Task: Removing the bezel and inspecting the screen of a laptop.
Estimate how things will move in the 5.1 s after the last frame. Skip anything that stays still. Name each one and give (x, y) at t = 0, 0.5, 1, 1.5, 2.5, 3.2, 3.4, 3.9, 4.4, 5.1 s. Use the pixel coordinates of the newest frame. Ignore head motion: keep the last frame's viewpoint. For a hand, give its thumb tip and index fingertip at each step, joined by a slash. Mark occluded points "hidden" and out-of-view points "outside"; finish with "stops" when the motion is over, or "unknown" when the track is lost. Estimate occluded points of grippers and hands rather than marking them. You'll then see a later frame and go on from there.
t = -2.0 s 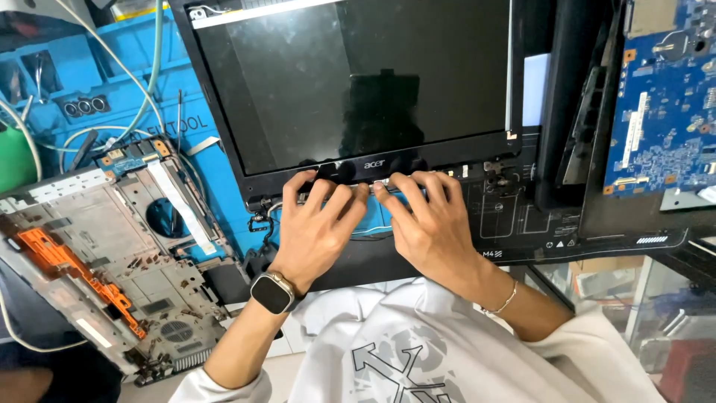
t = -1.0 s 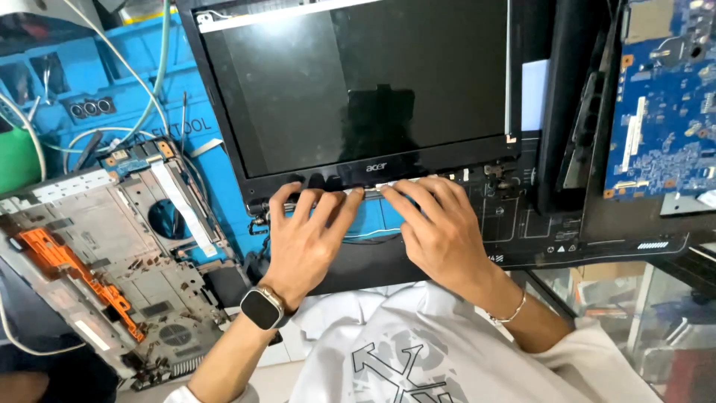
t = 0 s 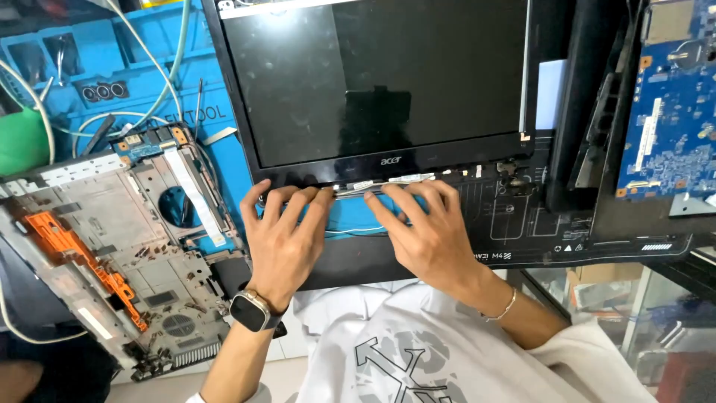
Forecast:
left hand: (320, 204)/(326, 191) (312, 211)/(327, 186) (323, 207)/(333, 188) (316, 222)/(326, 188) (334, 229)/(335, 190) (312, 239)/(318, 204) (294, 218)/(291, 200) (289, 213)/(286, 197) (288, 226)/(291, 196) (295, 223)/(290, 195)
right hand: (395, 217)/(372, 193) (377, 220)/(355, 193) (378, 219)/(353, 187) (375, 219)/(351, 189) (375, 226)/(352, 192) (372, 230)/(353, 195) (368, 229)/(347, 194) (345, 238)/(318, 201) (338, 233)/(309, 199) (339, 231)/(311, 196)

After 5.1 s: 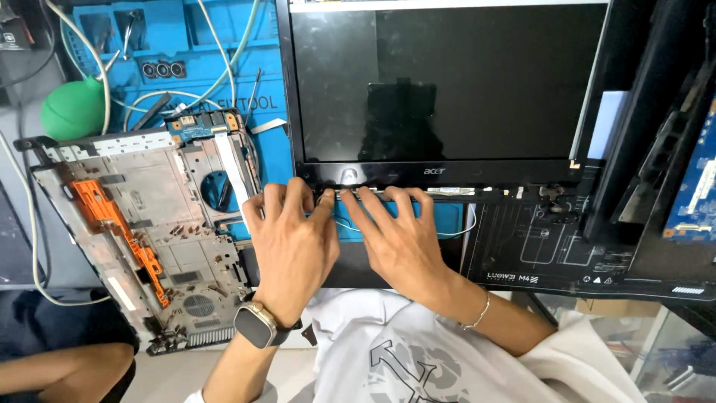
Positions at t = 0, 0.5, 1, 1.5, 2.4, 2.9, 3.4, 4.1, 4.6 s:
black display cable: hidden hidden (310, 231) (306, 230) (312, 237) (311, 238) (318, 245) (312, 241) (313, 237)
left hand: (329, 217)/(328, 190) (328, 223)/(328, 195) (314, 233)/(305, 227) (314, 227)/(305, 225) (322, 217)/(316, 230) (321, 213)/(317, 232) (330, 223)/(325, 230) (321, 215)/(319, 230) (321, 212)/(318, 232)
right hand: (369, 230)/(347, 193) (372, 232)/(346, 192) (352, 224)/(333, 195) (351, 221)/(324, 197) (347, 226)/(318, 199) (338, 221)/(318, 198) (342, 215)/(326, 197) (345, 218)/(320, 198) (343, 221)/(318, 198)

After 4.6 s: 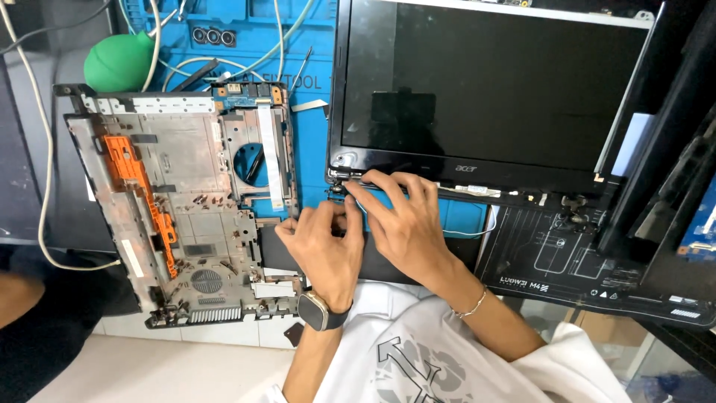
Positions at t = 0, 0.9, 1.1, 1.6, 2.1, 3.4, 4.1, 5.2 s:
left hand: (350, 201)/(345, 220) (344, 217)/(339, 212) (344, 214)/(338, 211) (345, 209)/(335, 207) (350, 207)/(343, 217) (311, 208)/(310, 197) (335, 184)/(350, 174) (346, 191)/(351, 172)
right hand: (370, 212)/(351, 186) (375, 209)/(347, 185) (357, 211)/(344, 190) (352, 202)/(345, 186) (354, 202)/(347, 188) (372, 227)/(350, 191) (376, 231)/(353, 190) (387, 234)/(354, 190)

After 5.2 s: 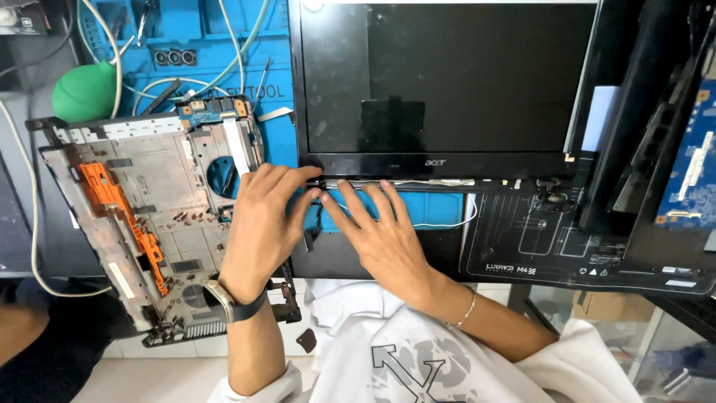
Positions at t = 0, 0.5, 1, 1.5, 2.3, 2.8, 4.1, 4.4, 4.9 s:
black Acer screen bezel: (435, 162) (435, 162) (436, 158) (434, 163) (410, 170) (453, 152) (423, 123) (421, 141) (474, 194)
left hand: (316, 193)/(319, 174) (312, 193)/(312, 176) (328, 187)/(325, 140) (325, 183)/(325, 148) (304, 184)/(295, 144) (329, 202)/(300, 161) (308, 183)/(282, 147) (296, 195)/(272, 162) (362, 211)/(350, 167)
right hand: (368, 232)/(327, 192) (367, 232)/(326, 192) (362, 234)/(333, 203) (363, 235)/(332, 203) (364, 233)/(324, 194) (363, 234)/(326, 198) (390, 168)/(389, 128) (384, 149)/(374, 98) (381, 155)/(376, 102)

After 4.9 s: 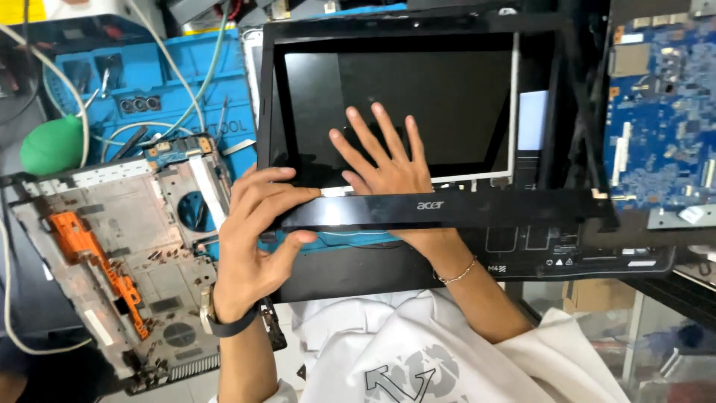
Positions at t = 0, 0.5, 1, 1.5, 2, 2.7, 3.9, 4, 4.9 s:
black Acer screen bezel: (430, 206) (398, 173) (394, 195) (409, 222) (397, 194) stops
left hand: (324, 233)/(309, 194) (307, 217)/(282, 186) (287, 227)/(260, 195) (312, 236)/(304, 204) (292, 213)/(286, 184) (276, 200)/(271, 176) (274, 181)/(255, 193) (272, 181)/(253, 192) (271, 168)/(255, 168)
right hand: (345, 178)/(333, 131) (418, 153)/(424, 105) (476, 122)/(472, 95) (576, 159)/(528, 164) (538, 161)/(545, 138) (506, 168)/(536, 137) (512, 167)/(529, 146) (517, 167)/(529, 145) (522, 170)/(550, 144)

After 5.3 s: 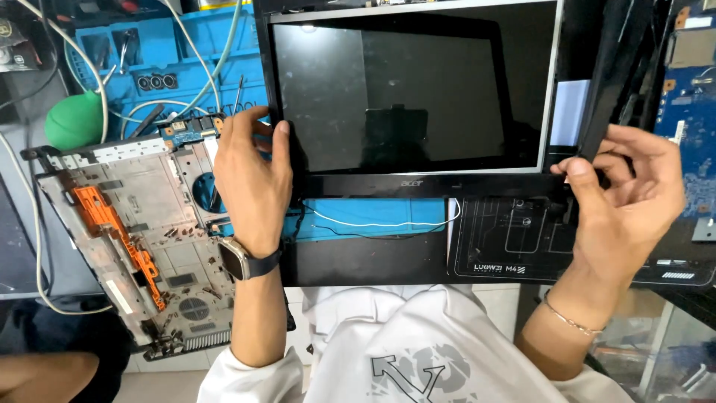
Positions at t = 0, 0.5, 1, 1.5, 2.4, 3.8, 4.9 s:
left hand: (280, 123)/(265, 111) (265, 118)/(245, 103) (279, 122)/(262, 99) (286, 124)/(273, 98) (277, 114)/(266, 97) (278, 115)/(264, 98) (274, 119)/(267, 111)
right hand: (569, 163)/(606, 139) (565, 134)/(586, 112) (544, 153)/(557, 132) (556, 154)/(571, 130) (541, 149)/(557, 128) (542, 146)/(558, 126) (537, 148)/(555, 122)

